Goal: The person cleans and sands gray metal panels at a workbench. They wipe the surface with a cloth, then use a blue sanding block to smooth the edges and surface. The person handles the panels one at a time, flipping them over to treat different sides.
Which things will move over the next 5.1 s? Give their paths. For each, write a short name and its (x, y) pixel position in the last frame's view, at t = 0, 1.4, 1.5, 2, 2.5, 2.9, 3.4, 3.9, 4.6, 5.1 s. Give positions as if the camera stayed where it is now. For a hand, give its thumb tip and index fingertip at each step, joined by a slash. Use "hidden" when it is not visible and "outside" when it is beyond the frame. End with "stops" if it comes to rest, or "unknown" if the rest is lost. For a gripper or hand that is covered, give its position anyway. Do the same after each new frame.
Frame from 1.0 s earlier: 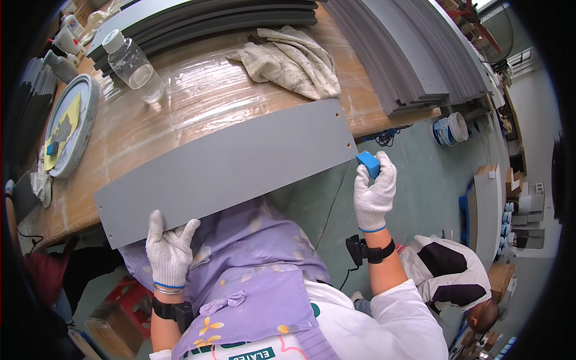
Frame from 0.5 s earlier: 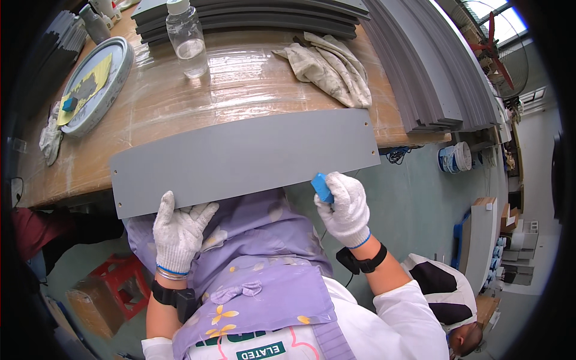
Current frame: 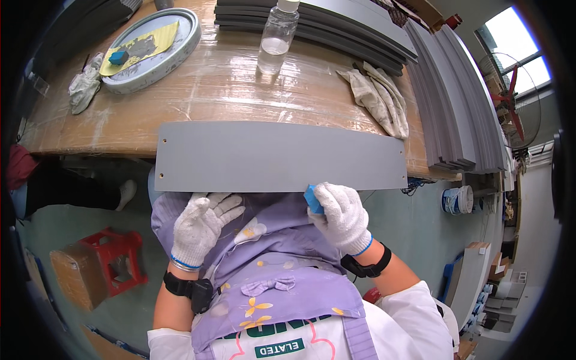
gray metal panel with corner holes: (288, 157) (263, 153) (266, 152) (243, 180) (248, 160) (243, 152) (251, 146) (258, 151) (257, 153) (287, 155)
blue sanding block: (313, 199) (178, 202) (163, 200) (136, 174) (143, 147) (158, 119) (168, 79) (160, 54) stops
left hand: (202, 202)/(217, 183) (234, 221)/(238, 209) (235, 218)/(239, 206) (227, 210)/(241, 183) (228, 210)/(239, 183) (228, 211)/(238, 188) (232, 212)/(241, 192) (232, 215)/(242, 196) (227, 219)/(228, 196) (218, 218)/(219, 195)
right hand: (315, 210)/(316, 188) (200, 211)/(170, 186) (183, 209)/(155, 188) (150, 181)/(126, 164) (153, 153)/(139, 142) (168, 118)/(151, 110) (170, 86)/(163, 69) (166, 65)/(161, 50) (210, 229)/(189, 178) (192, 238)/(182, 184)

